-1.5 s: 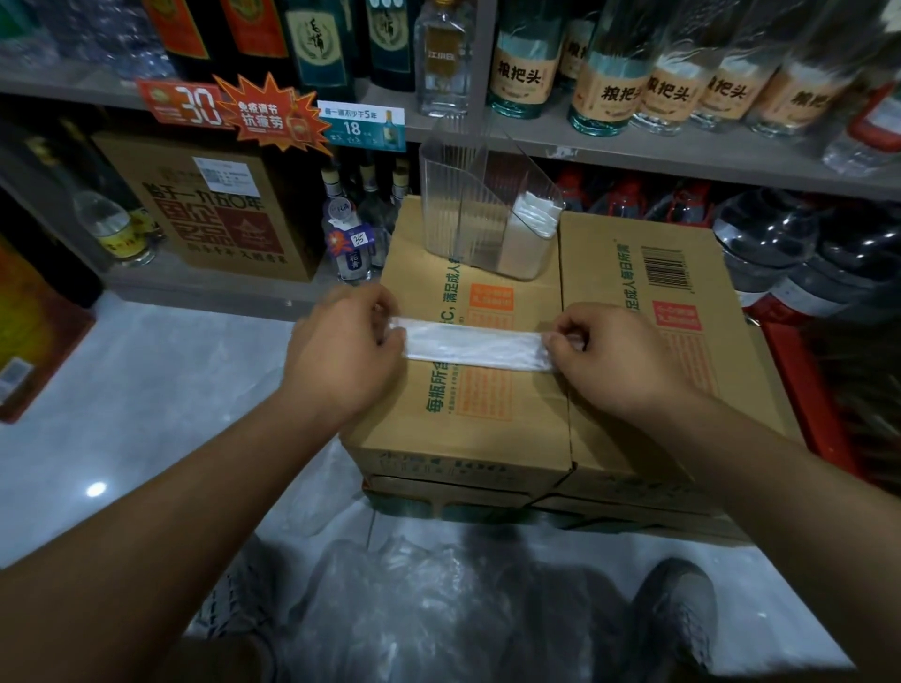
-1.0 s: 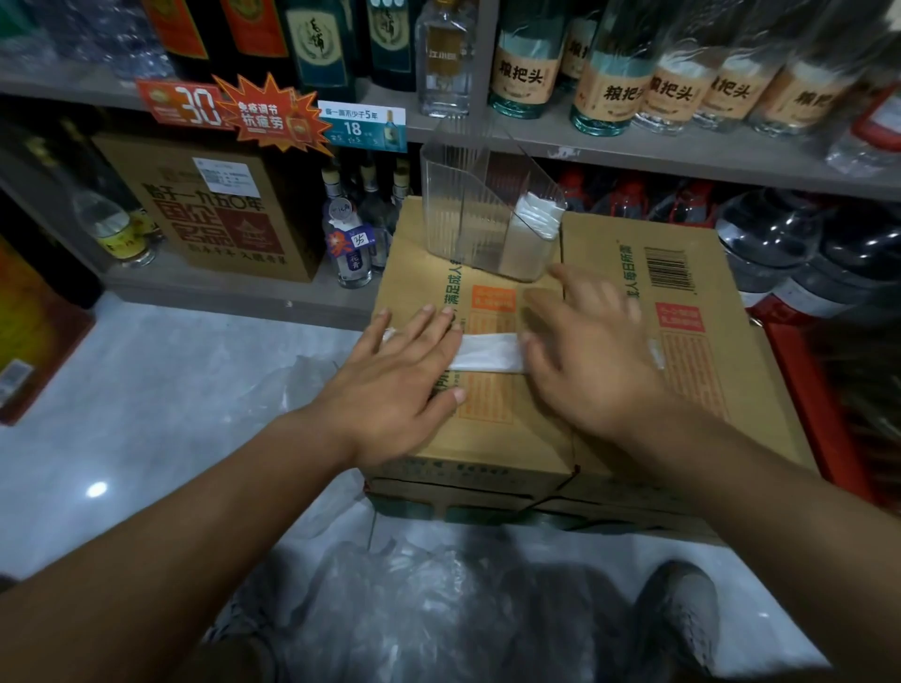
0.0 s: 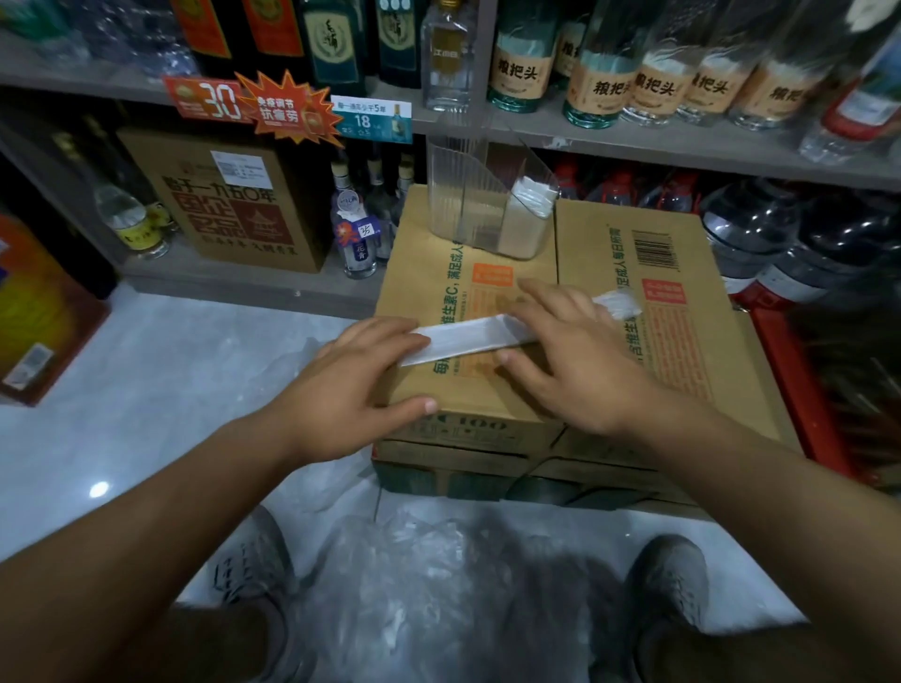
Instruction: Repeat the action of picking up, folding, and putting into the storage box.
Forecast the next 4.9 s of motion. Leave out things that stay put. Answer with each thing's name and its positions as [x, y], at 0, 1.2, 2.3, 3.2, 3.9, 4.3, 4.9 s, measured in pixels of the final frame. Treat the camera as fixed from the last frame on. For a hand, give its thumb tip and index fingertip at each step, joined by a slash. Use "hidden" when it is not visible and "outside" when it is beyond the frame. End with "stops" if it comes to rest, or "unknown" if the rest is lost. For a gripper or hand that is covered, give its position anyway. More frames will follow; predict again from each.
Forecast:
thin translucent white plastic bag: [486, 334] [515, 335] [501, 343] [487, 324] [477, 329] [480, 341] [470, 351]
left hand: [434, 401]/[427, 337] [494, 384]/[482, 341] [484, 365]/[479, 350] [452, 336]/[455, 303] [479, 370]/[454, 302] [461, 386]/[454, 343] [460, 410]/[460, 404]
right hand: [497, 350]/[500, 301] [517, 348]/[503, 325] [531, 299]/[530, 298] [539, 313]/[538, 316] [493, 349]/[483, 316] [503, 364]/[495, 328] [485, 429]/[484, 386]

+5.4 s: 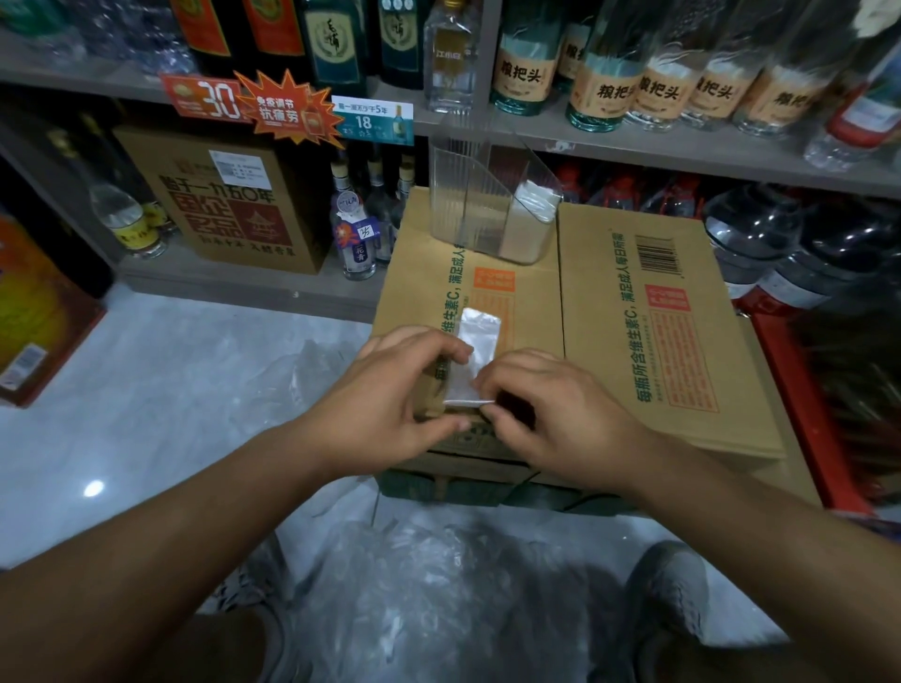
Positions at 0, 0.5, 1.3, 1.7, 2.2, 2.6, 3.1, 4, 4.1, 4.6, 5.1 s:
thin translucent white plastic bag: [473, 359] [471, 359] [470, 343] [465, 369] [461, 408] [472, 385] [591, 161] [540, 179] [539, 184] stops
left hand: [472, 419]/[467, 361] [455, 405]/[481, 344] [450, 346]/[447, 349] [467, 395]/[467, 374] [458, 434]/[464, 402] [467, 400]/[466, 389] [480, 273]/[473, 269] [495, 205]/[445, 156] [496, 204]/[447, 157] [492, 208]/[449, 161] [488, 197]/[449, 167]
right hand: [489, 409]/[487, 401] [495, 396]/[495, 400] [478, 312]/[480, 306] [480, 352]/[469, 347] [484, 403]/[473, 388] [488, 385]/[486, 386] [616, 153]/[621, 153] [551, 175]/[550, 174] [551, 180]/[550, 180] [540, 181]/[537, 173] [545, 187]/[536, 196]

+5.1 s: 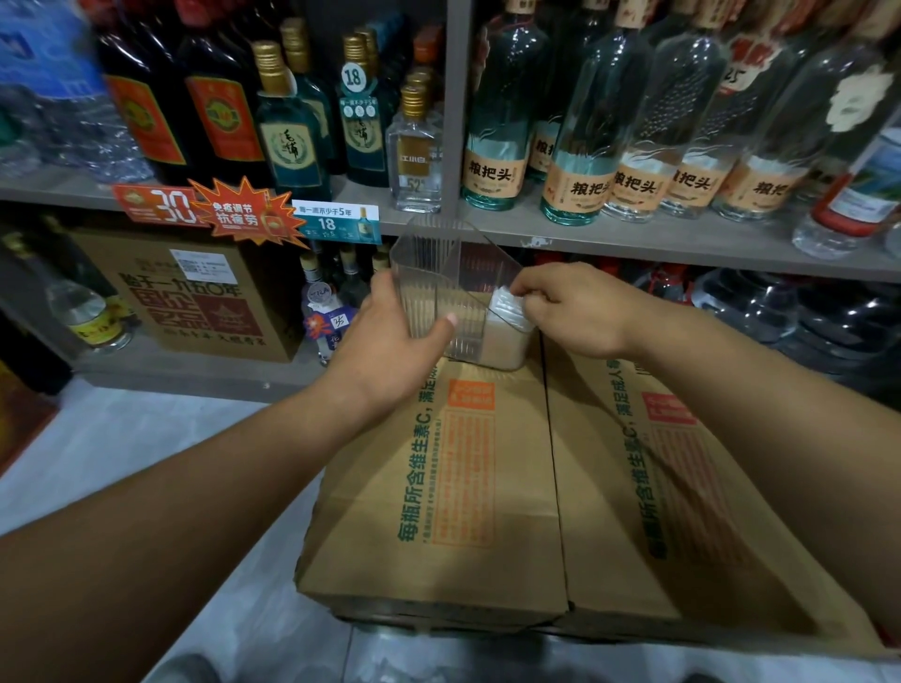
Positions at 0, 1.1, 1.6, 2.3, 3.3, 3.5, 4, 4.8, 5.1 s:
thin translucent white plastic bag: hidden hidden hidden outside outside outside [577, 470] [587, 465] [601, 490]
left hand: [457, 313]/[415, 275] [448, 327]/[405, 285] outside outside outside outside [635, 583]/[542, 365] [554, 491]/[534, 507] [516, 431]/[495, 445]
right hand: [521, 296]/[513, 302] [505, 353]/[516, 281] outside outside outside [558, 626]/[564, 565] [637, 429]/[607, 416] [623, 379]/[609, 388] [636, 369]/[609, 380]

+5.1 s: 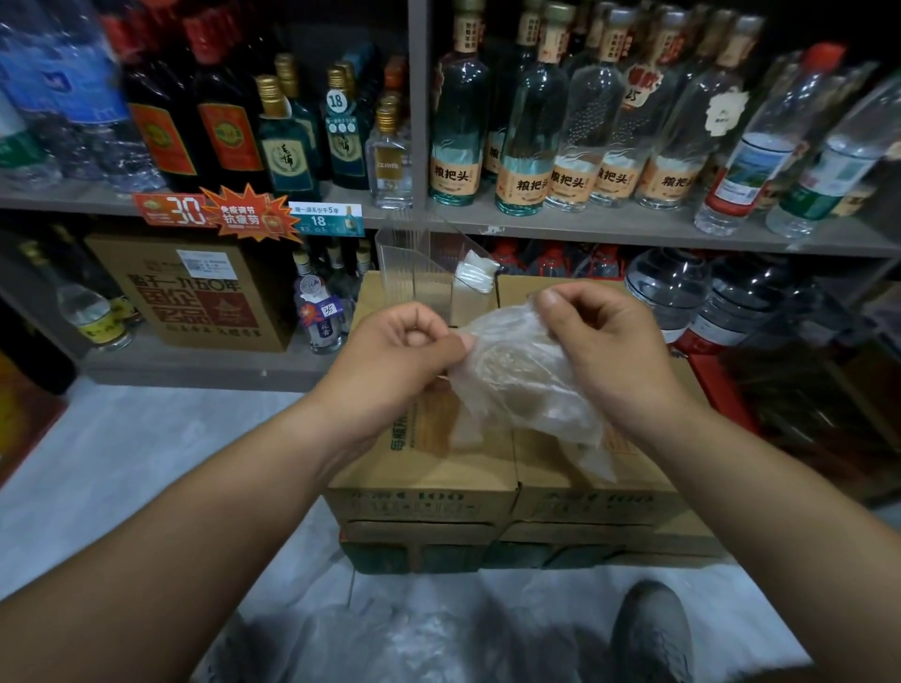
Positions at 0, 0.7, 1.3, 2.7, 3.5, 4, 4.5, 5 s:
thin translucent white plastic bag: [524, 377] [523, 393] [490, 406] [492, 381] [467, 359] [442, 360] [434, 362] [439, 381]
left hand: [466, 344]/[452, 350] [490, 364]/[473, 380] [459, 326]/[451, 320] [433, 308]/[430, 322] [407, 370]/[398, 372] [384, 381]/[380, 386] [365, 384]/[362, 388] [362, 406]/[356, 407]
right hand: [543, 298]/[527, 308] [532, 307]/[525, 317] [528, 363]/[545, 362] [565, 317]/[565, 327] [558, 316]/[557, 321] [526, 415]/[516, 416] [557, 381]/[533, 382] [566, 434]/[571, 433]

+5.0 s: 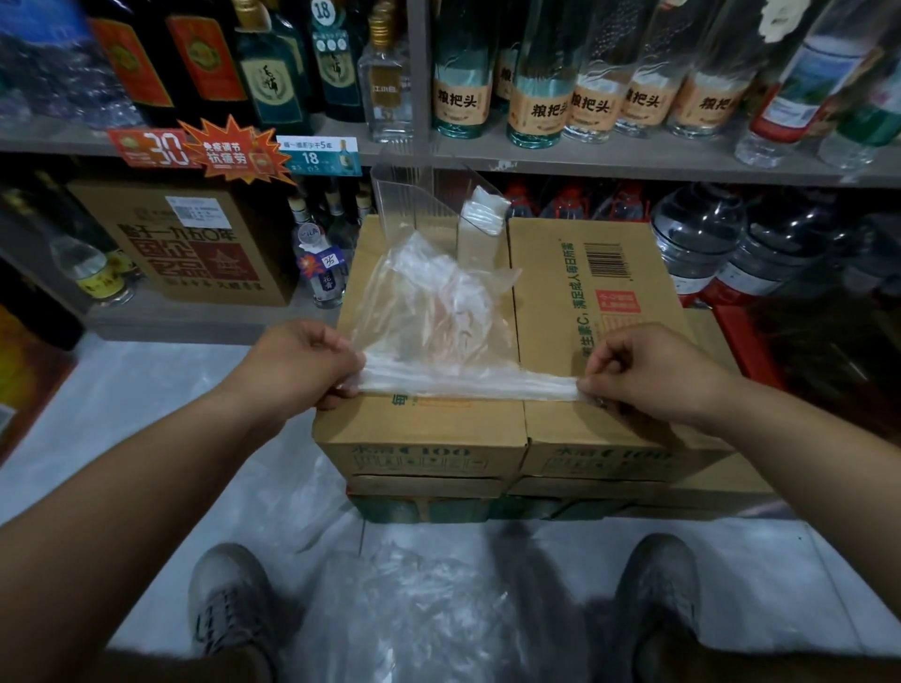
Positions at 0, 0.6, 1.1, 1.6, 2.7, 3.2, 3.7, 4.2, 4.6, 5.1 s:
thin translucent white plastic bag: [443, 331] [444, 333] [443, 354] [466, 349] [452, 359] [461, 354] [460, 352] [461, 349] [451, 325] [452, 324]
left hand: [361, 359]/[355, 360] [403, 266]/[406, 260] [359, 286]/[367, 302] [388, 302]/[371, 261] [409, 384]/[409, 338] [409, 377]/[407, 312] [429, 426]/[430, 407] [417, 397]/[422, 394] [416, 350]/[395, 323] [399, 320]/[374, 298]
right hand: [581, 388]/[587, 387] [502, 294]/[495, 271] [574, 323]/[575, 305] [595, 295]/[592, 285] [480, 385]/[477, 332] [520, 410]/[524, 378] [508, 415]/[508, 411] [500, 417]/[506, 402] [509, 317]/[502, 318] [493, 295]/[486, 292]

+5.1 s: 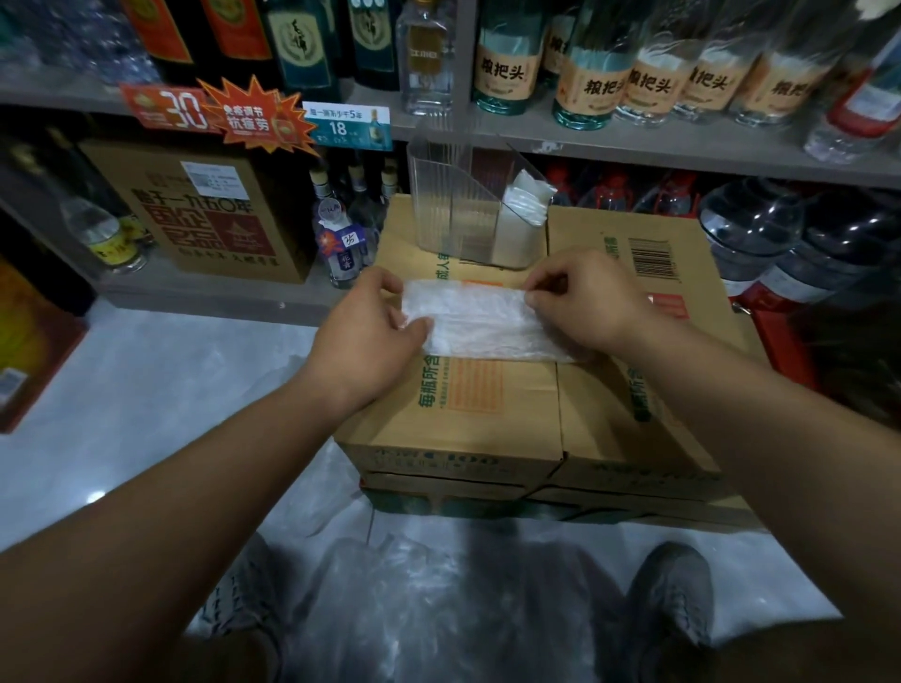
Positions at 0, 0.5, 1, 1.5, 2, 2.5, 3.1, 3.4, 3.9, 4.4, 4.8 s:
thin translucent white plastic bag: [486, 321] [493, 366] [484, 370] [506, 367] [496, 358] [487, 349] [492, 350] [495, 349] [496, 354] [488, 385] [483, 386]
left hand: [430, 315]/[404, 288] [464, 361]/[458, 337] [464, 387]/[455, 320] [471, 385]/[459, 307] [453, 378]/[446, 376] [408, 327]/[401, 338] [458, 371]/[439, 305] [459, 373]/[439, 305] [446, 393]/[436, 343] [413, 466]/[421, 409] [441, 422]/[436, 421]
right hand: [531, 292]/[523, 288] [521, 332]/[508, 330] [477, 423]/[493, 343] [533, 420]/[536, 407] [533, 383]/[539, 375] [551, 327]/[554, 341] [552, 331]/[557, 338] [472, 402]/[465, 337] [519, 389]/[522, 342] [477, 459]/[474, 408] [473, 434]/[469, 415]

